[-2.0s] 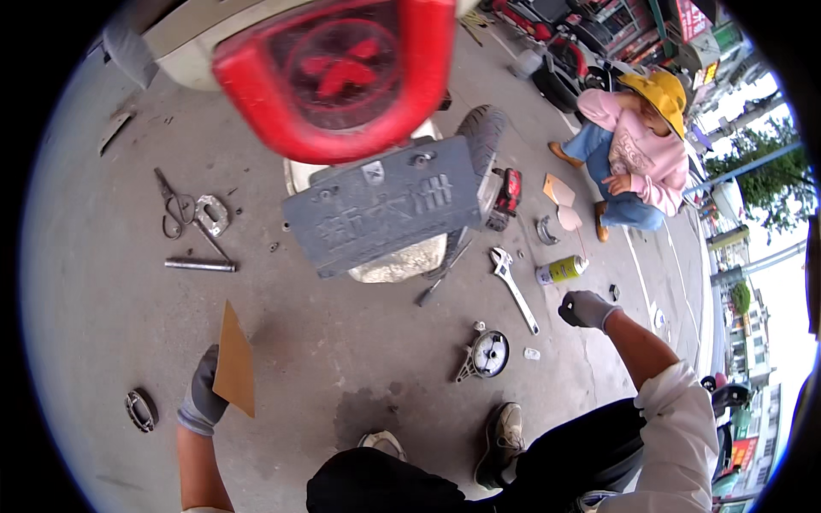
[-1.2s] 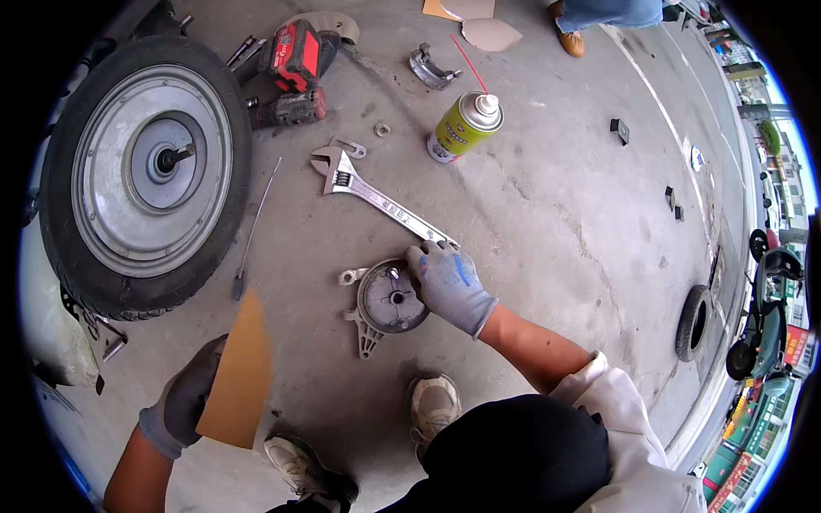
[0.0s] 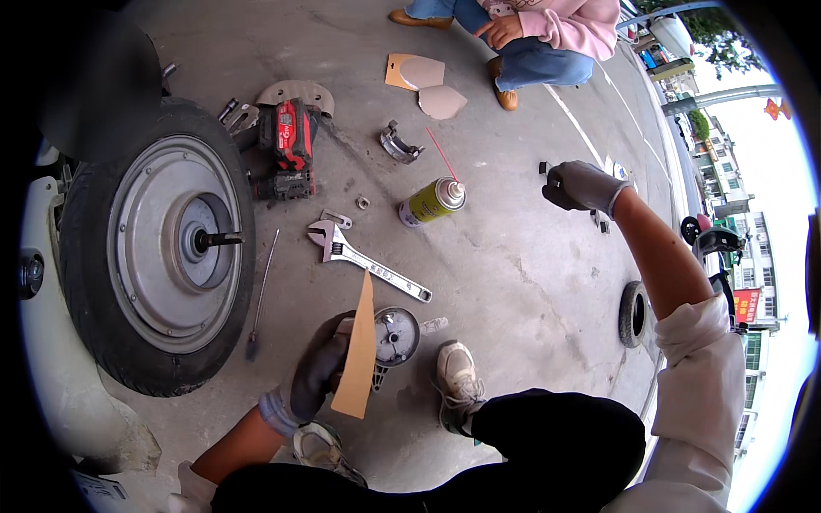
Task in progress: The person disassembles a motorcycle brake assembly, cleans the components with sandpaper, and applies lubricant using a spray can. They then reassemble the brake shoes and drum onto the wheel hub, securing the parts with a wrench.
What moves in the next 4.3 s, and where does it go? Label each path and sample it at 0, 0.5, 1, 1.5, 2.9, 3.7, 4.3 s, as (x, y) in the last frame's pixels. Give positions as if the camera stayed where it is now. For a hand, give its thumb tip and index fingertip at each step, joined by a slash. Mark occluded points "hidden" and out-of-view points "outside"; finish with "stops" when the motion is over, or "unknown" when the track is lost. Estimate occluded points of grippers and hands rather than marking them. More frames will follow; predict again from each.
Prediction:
orange cardboard backing card: (358, 349) (284, 343) (296, 350) (312, 359) stops
ring of new brake shoes: hidden (288, 355) (290, 364) (293, 374) stops
clear plastic blister cover: hidden (288, 355) (290, 364) (292, 374) stops
pair of worn brake shoes: (399, 144) (399, 144) (420, 110) (399, 135) (356, 180) (354, 184) (348, 181)
left hand: (347, 331)/(369, 322) (306, 377)/(280, 340) (330, 340)/(310, 331) (364, 186)/(366, 171) (349, 220)/(326, 185) (342, 215)/(334, 192) (350, 222)/(331, 198)
right hand: (546, 190)/(556, 194) (420, 160)/(395, 135) (415, 118)/(408, 111) (405, 187)/(401, 147) (375, 224)/(365, 210) (369, 242)/(364, 207) (376, 239)/(367, 194)

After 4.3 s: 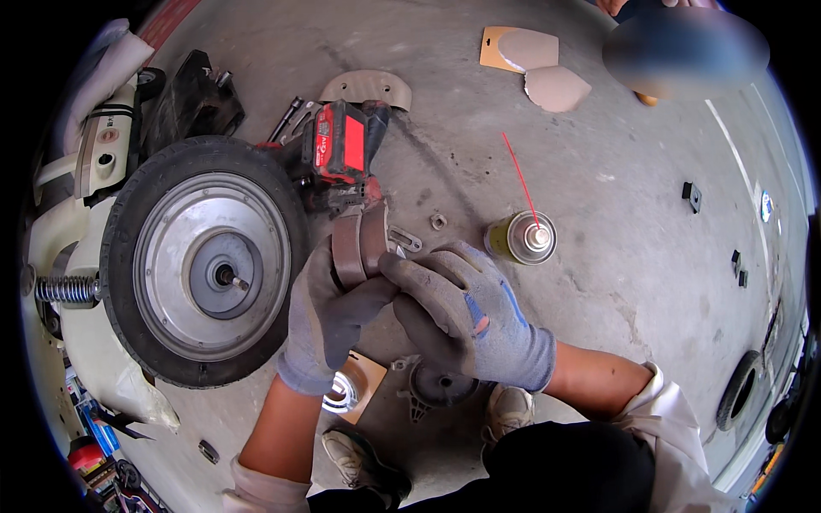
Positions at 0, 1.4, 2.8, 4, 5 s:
orange cardboard backing card: (359, 386) (359, 386) (350, 375) (373, 366) (387, 348)
ring of new brake shoes: (340, 391) (340, 391) hidden (361, 378) (379, 360)
clear plastic blister cover: (339, 391) (339, 391) hidden (357, 382) (373, 365)
pair of worn brake shoes: (361, 246) (377, 259) (522, 143) (508, 136) (508, 136)
left hand: (388, 282)/(376, 242) (366, 284)/(390, 242) (364, 394)/(373, 374) (379, 419)/(350, 334) (392, 409)/(346, 309)
right hand: (414, 310)/(394, 261) (415, 322)/(420, 262) (529, 180)/(526, 166) (377, 356)/(365, 351) (427, 314)/(395, 317)

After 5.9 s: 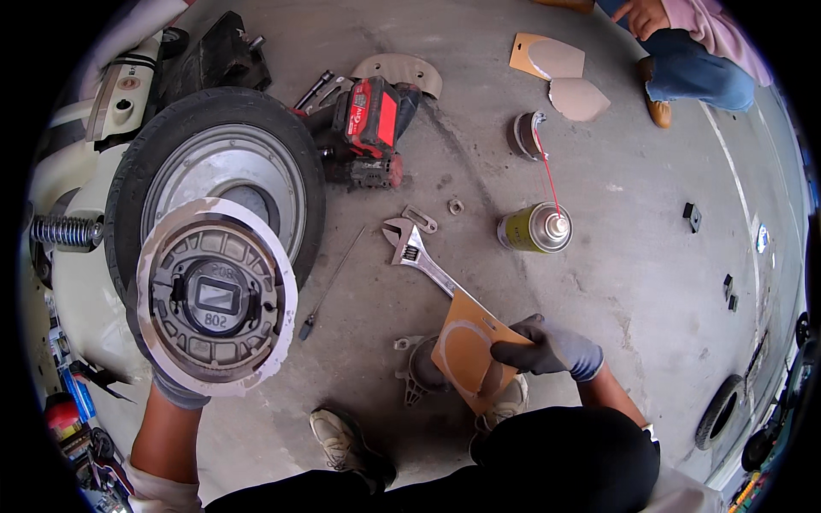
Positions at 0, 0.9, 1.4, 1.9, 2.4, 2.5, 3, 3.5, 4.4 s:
orange cardboard backing card: (477, 353) (582, 305) stops
ring of new brake shoes: (216, 296) (632, 284) (408, 216) (398, 198) (415, 140) (411, 134) (385, 148) (385, 150) (360, 135)
clear plastic blister cover: (216, 296) (380, 307) (386, 297) stops
pair of worn brake shoes: (529, 136) (529, 136) (535, 135) (532, 128) (522, 84) (475, 83) (405, 142) (406, 146) (360, 138)
left hand: (154, 269)/(204, 241) (399, 345)/(389, 267) (374, 187)/(394, 179) (372, 220)/(388, 179) (396, 177)/(399, 118) (398, 174)/(403, 118) (374, 203)/(384, 162) (368, 191)/(388, 168) (325, 184)/(348, 119)
right hand: (506, 346)/(512, 357) (666, 251)/(610, 243) (544, 119)/(551, 130) (539, 129)/(539, 144) (524, 102)/(532, 106) (481, 127)/(493, 113) (409, 191)/(416, 153) (402, 195)/(411, 149) (451, 352)/(438, 324)

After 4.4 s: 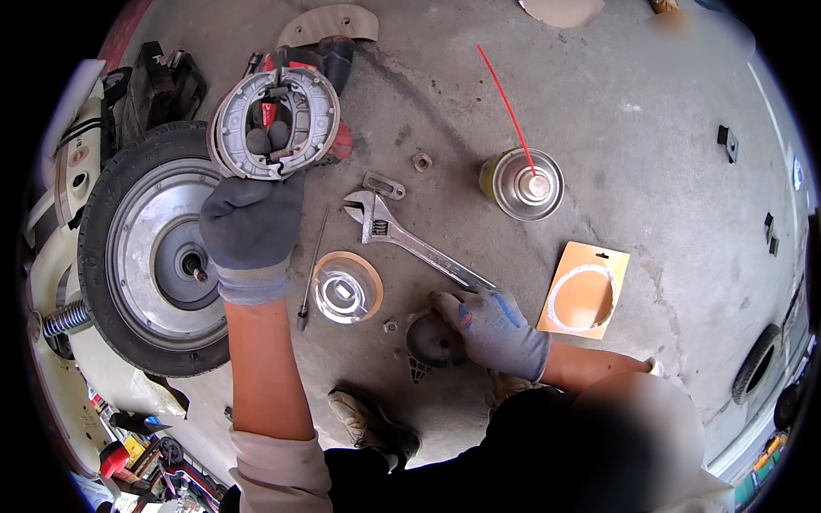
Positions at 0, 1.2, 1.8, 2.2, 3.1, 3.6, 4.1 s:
ring of new brake shoes: (267, 126) (249, 148) (255, 153) (255, 153) (257, 154) (259, 151) (265, 154)
pair of worn brake shoes: (278, 123) (265, 140) (271, 151) (273, 150) (275, 149) (280, 148) (286, 150)
long screwdriver with dark handle: (313, 269) (504, 119) (490, 161) (483, 150) (485, 137) (496, 140) (500, 138)
left hand: (242, 199)/(252, 113) (255, 214)/(260, 122) (260, 222)/(259, 125) (263, 223)/(261, 128) (258, 214)/(261, 128) (263, 215)/(263, 129) (273, 215)/(272, 136)
right hand: (450, 329)/(432, 299) (305, 101)/(287, 63) (303, 139)/(300, 92) (300, 126)/(293, 89) (317, 119)/(311, 94) (328, 114)/(321, 92) (330, 127)/(320, 87)

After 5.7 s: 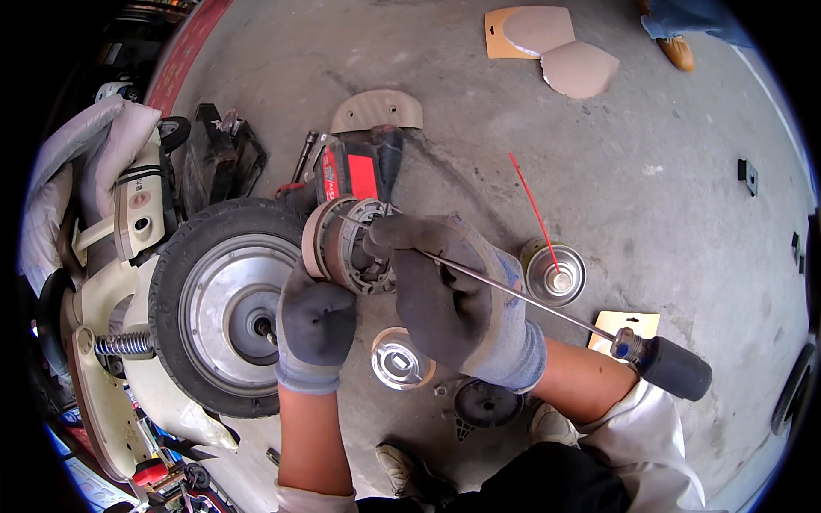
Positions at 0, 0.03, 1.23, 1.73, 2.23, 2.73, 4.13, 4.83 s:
ring of new brake shoes: (336, 241) (336, 240) (333, 283) (335, 281) (296, 274) (345, 293) (351, 296) (342, 261)
pair of worn brake shoes: (362, 246) (362, 244) (345, 261) (368, 270) (394, 329) (375, 310) (367, 270) (377, 256)
long screwdriver with dark handle: (532, 301) (538, 297) (433, 232) (394, 216) (388, 219) (443, 196) (403, 202) (366, 218)
left hand: (345, 286)/(352, 226) (344, 285)/(351, 223) (320, 279)/(337, 247) (375, 318)/(353, 279) (297, 303)/(310, 262) (295, 300)/(341, 270) (308, 278)/(337, 250) (337, 279)/(346, 253)
right hand: (399, 283)/(385, 241) (403, 279)/(391, 239) (413, 307)/(398, 274) (390, 303)/(381, 298) (433, 306)/(416, 313) (410, 246)/(400, 258) (408, 251)/(393, 240) (375, 296)/(371, 283)

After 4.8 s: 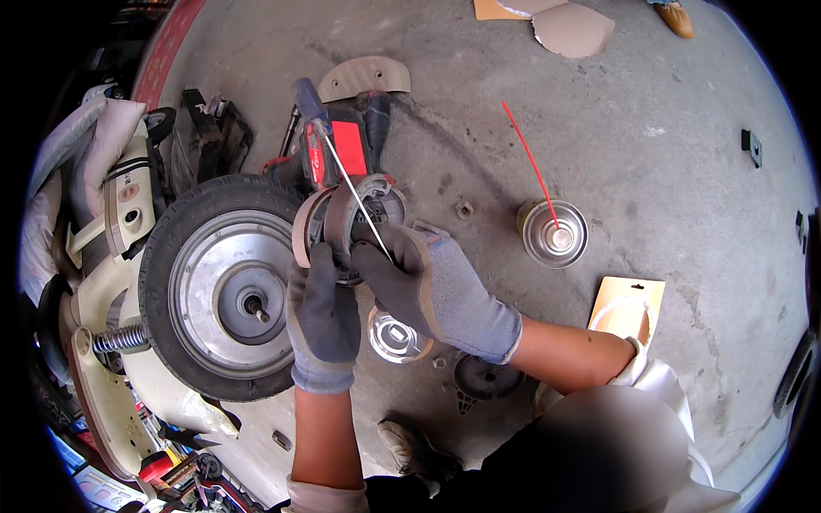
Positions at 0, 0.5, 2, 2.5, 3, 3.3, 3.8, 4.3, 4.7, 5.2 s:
ring of new brake shoes: (327, 231) (319, 234) (290, 225) (289, 226) (290, 227) (292, 227) (292, 223) (291, 225) (296, 229) (337, 171)
pair of worn brake shoes: (363, 223) (341, 229) (315, 214) (315, 215) (313, 214) (315, 214) (315, 211) (314, 213) (326, 226) (374, 166)
long screwdriver with dark handle: (349, 183) (311, 240) (443, 271) (460, 240) (454, 247) (452, 247) (456, 245) (454, 243) (488, 314) (471, 342)
left hand: (322, 250)/(332, 223) (286, 248)/(311, 217) (295, 247)/(307, 211) (300, 249)/(308, 213) (300, 260)/(310, 218) (301, 261)/(312, 219) (302, 259)/(311, 216) (302, 262)/(312, 221) (294, 258)/(302, 219) (329, 192)/(343, 161)
right hand: (362, 265)/(358, 252) (351, 296)/(348, 272) (324, 244)/(311, 200) (330, 231)/(320, 200) (323, 238)/(316, 204) (321, 236)/(315, 206) (317, 232)/(313, 207) (319, 231)/(311, 204) (365, 312)/(344, 278) (428, 380)/(421, 366)

